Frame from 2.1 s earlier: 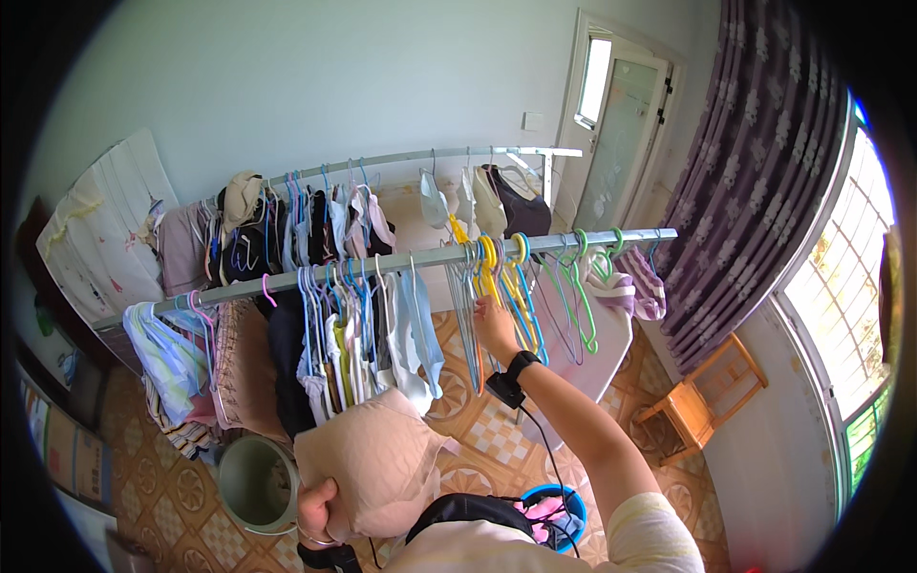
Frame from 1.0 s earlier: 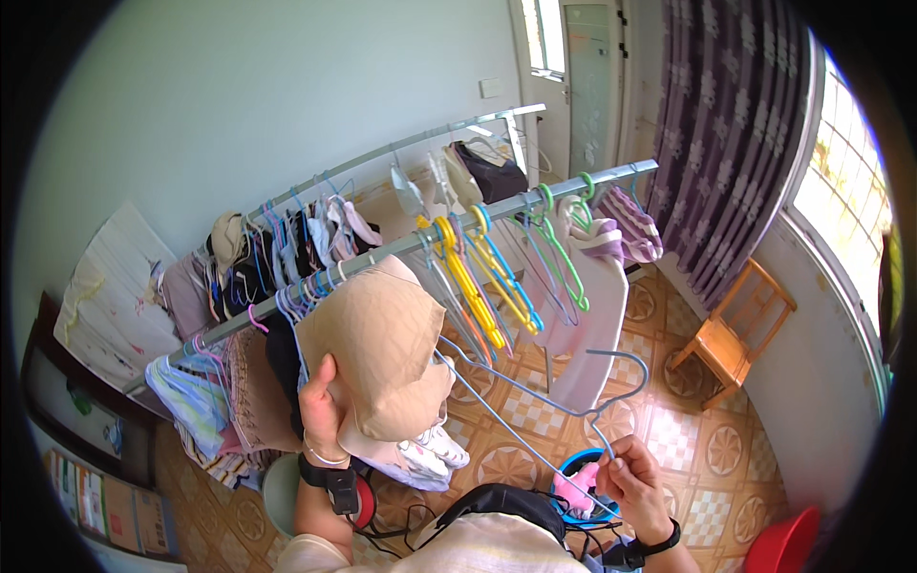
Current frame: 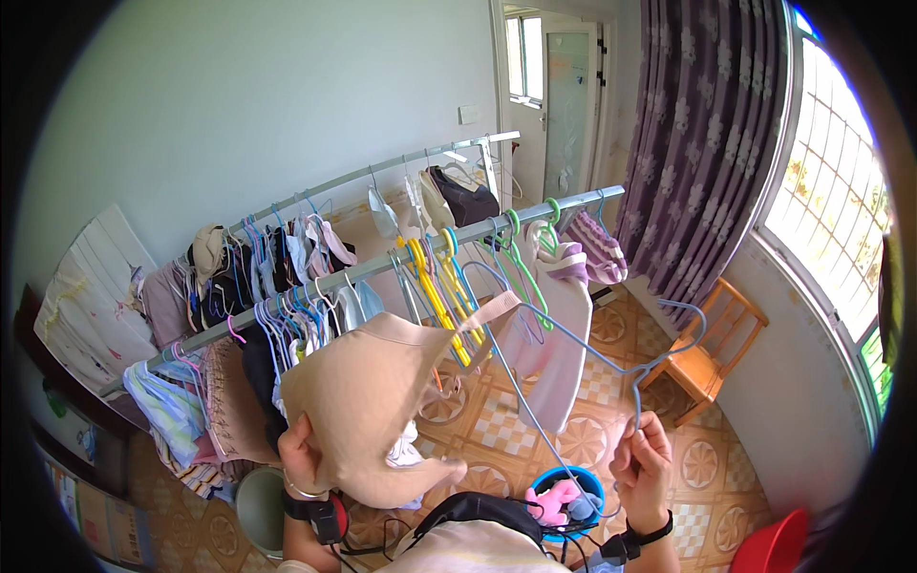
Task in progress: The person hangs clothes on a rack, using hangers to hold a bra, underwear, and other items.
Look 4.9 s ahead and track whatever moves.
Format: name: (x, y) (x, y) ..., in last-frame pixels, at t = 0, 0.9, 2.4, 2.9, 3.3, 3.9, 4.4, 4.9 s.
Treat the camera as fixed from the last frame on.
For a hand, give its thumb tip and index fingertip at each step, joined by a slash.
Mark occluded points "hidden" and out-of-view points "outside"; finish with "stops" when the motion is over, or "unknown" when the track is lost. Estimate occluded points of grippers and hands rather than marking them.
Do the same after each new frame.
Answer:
beige wide-strap bra: (365, 404) (474, 407) (500, 370) (444, 368) (458, 420) (474, 446) (477, 438) (483, 426)
blue wire hanger: (580, 375) (561, 384) (629, 270) (519, 216) (438, 292) (469, 349) (481, 322) (439, 310)
left hand: (299, 415)/(325, 389) (474, 381)/(470, 376) (491, 256)/(468, 255) (363, 226)/(349, 240) (308, 309)/(302, 322) (370, 346)/(358, 353) (353, 330)/(347, 347) (328, 335)/(329, 348)
right hand: (640, 428)/(633, 434) (644, 443)/(632, 450) (529, 464)/(531, 439) (549, 469)/(552, 462) (664, 367)/(656, 365) (627, 372)/(620, 332) (583, 432)/(581, 403) (637, 415)/(637, 384)

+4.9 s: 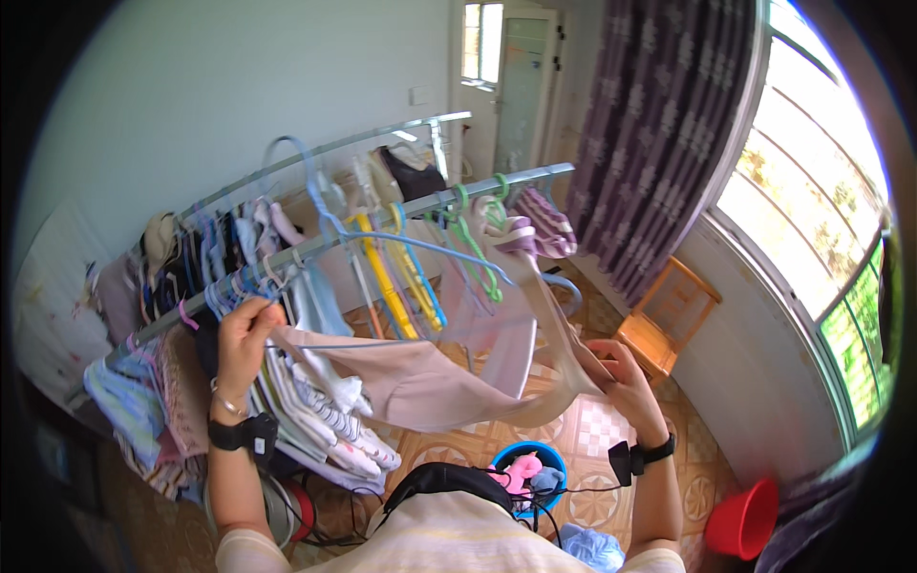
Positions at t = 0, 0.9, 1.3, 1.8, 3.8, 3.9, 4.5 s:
beige wide-strap bra: (437, 394) (449, 440) (446, 451) (423, 433) hidden hidden hidden
blue wire hanger: (387, 279) (449, 408) (480, 384) (434, 408) hidden hidden hidden
left hand: (278, 308)/(279, 323) (373, 369)/(372, 373) (380, 385)/(374, 378) (328, 335)/(342, 321) (292, 487)/(289, 480) (294, 487)/(291, 480) (286, 490)/(285, 490)
right hand: (592, 381)/(589, 350) (545, 403)/(530, 407) (537, 384)/(522, 390) (476, 431)/(463, 430) (102, 480)/(115, 499) (102, 479)/(115, 497) (98, 487)/(112, 510)

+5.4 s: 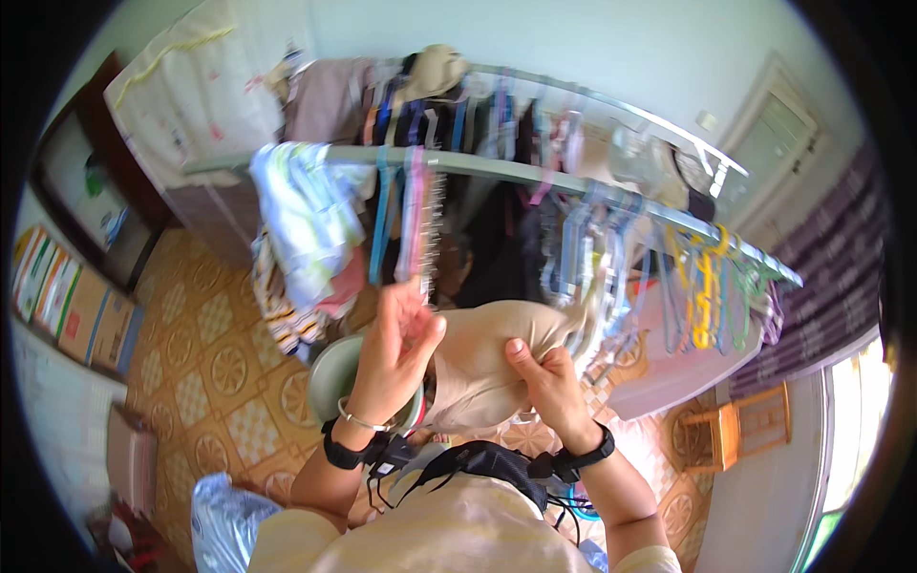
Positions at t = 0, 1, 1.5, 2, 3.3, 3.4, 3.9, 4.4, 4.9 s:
beige padded bra: (487, 361) (679, 428) (628, 383) (615, 393) (679, 334) (687, 326) (697, 338) (697, 368) (702, 374)
pink wire hanger: hidden hidden hidden (687, 279) (743, 411) (738, 415) (734, 430) (758, 402) (731, 414)
left hand: (445, 318)/(428, 300) (675, 382)/(673, 378) (613, 367)/(615, 348) (584, 403)/(593, 367) (674, 313)/(666, 299) (681, 297)/(678, 286) (694, 310)/(691, 293) (688, 366)/(684, 341) (702, 359)/(717, 328)
right hand: (513, 341)/(491, 347) (684, 477)/(677, 469) (692, 396)/(688, 388) (678, 292)/(678, 289) (756, 444)/(750, 445) (753, 458)/(744, 462) (744, 474)/(739, 478) (762, 455)/(756, 456) (750, 465)/(747, 465)

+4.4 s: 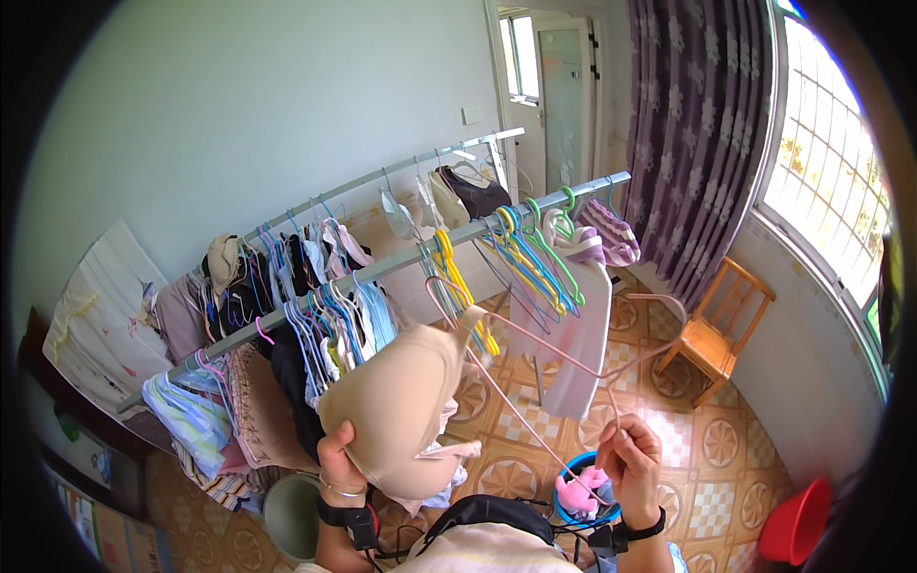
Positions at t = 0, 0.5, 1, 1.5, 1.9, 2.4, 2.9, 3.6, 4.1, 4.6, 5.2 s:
beige padded bra: (398, 408) (421, 409) (430, 395) (445, 404) (458, 449) (513, 425) (535, 462) (475, 458) (500, 441) (449, 397) hidden
pink wire hanger: (559, 380) (499, 423) (518, 285) (471, 352) (445, 389) (465, 391) (475, 459) (507, 404) (527, 382) (443, 352) hidden
left hand: (347, 421)/(369, 393) (407, 395)/(401, 359) (403, 337)/(399, 339) (357, 371)/(364, 380) (354, 397)/(354, 402) (362, 386)/(365, 401) (393, 408)/(395, 420) (409, 360)/(412, 374) (377, 405)/(387, 403) (299, 518)/(313, 517) (256, 513)/(263, 512)
right hand: (618, 430)/(605, 438) (585, 460)/(574, 464) (507, 455)/(513, 426) (586, 409)/(582, 402) (605, 413)/(602, 405) (613, 430)/(621, 442) (582, 438)/(582, 443) (611, 466)/(598, 458) (613, 450)/(606, 464) (491, 383)/(489, 390) (483, 349)/(484, 352)

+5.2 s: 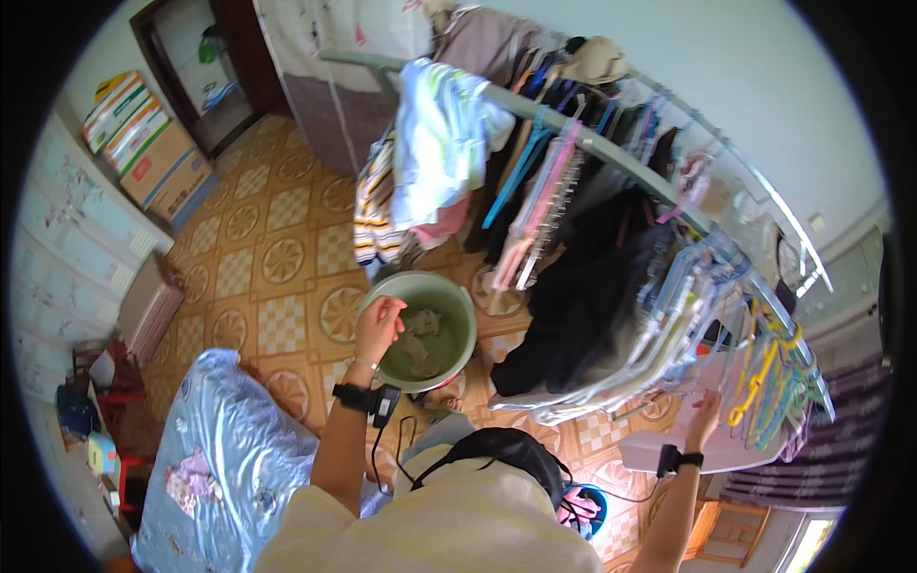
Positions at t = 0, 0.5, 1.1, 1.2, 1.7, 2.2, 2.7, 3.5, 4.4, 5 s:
cream underwear: (423, 324) (423, 324) (429, 323) (430, 323) (436, 322) (586, 443) (693, 509) (744, 532) (743, 467) (752, 480)
pale beige underwear: (413, 351) hidden hidden hidden (434, 349) (507, 419) (614, 510) hidden hidden (712, 504)
left hand: (396, 302)/(403, 308) (422, 362)/(423, 362) (425, 349)/(418, 352) (423, 342)/(417, 346) (422, 321)/(434, 322) (576, 447)/(585, 456) (645, 484)/(642, 494) (723, 524)/(719, 522) (728, 417)/(721, 411) (747, 483)/(740, 486)
right hand: (709, 394)/(705, 394) (708, 435)/(733, 425) (670, 370)/(683, 367) (667, 363)/(679, 361) (637, 375)/(639, 371) (623, 440)/(651, 394) (745, 532)/(739, 526) (785, 536)/(781, 531) (773, 495)/(772, 489) (763, 489)/(775, 473)

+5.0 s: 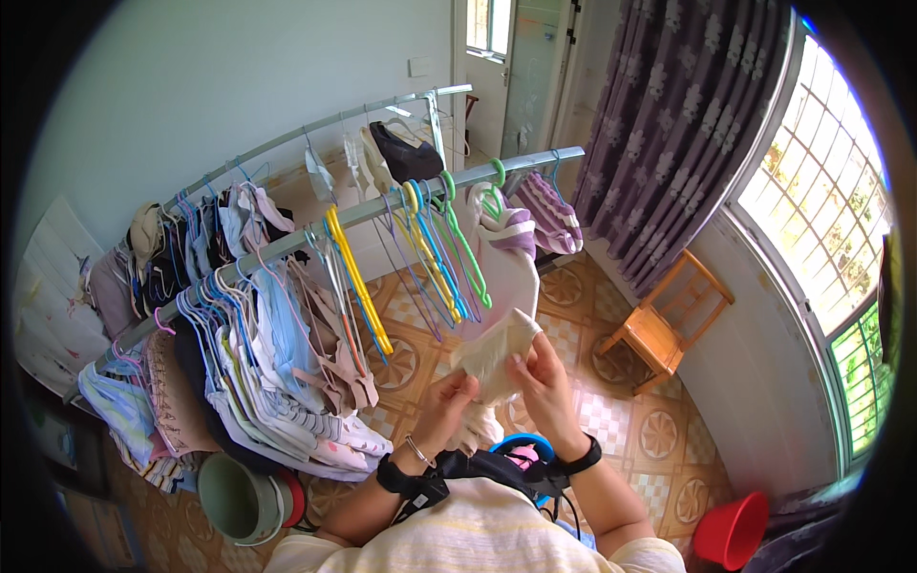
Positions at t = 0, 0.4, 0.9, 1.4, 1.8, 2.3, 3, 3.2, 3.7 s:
cream underwear: (494, 358) (500, 385) (491, 390) (496, 390) (511, 388) (497, 383) (429, 447) (418, 419) (439, 418)
pale beige underwear: (477, 427) (479, 448) (467, 438) (469, 436) (470, 435) (472, 433) (470, 455) hidden hidden
left hand: (474, 379)/(491, 378) (477, 379)/(491, 381) (466, 367)/(473, 379) (476, 356)/(474, 369) (444, 354)/(450, 362) (466, 366)/(501, 385) (442, 436)/(438, 431) (399, 428)/(378, 411) (380, 400)/(378, 400)
right hand: (506, 358)/(515, 320) (523, 347)/(516, 350) (525, 336)/(515, 345) (531, 374)/(521, 388) (540, 347)/(527, 346) (528, 409)/(517, 383) (441, 419)/(433, 399) (459, 388)/(463, 381) (467, 376)/(467, 371)

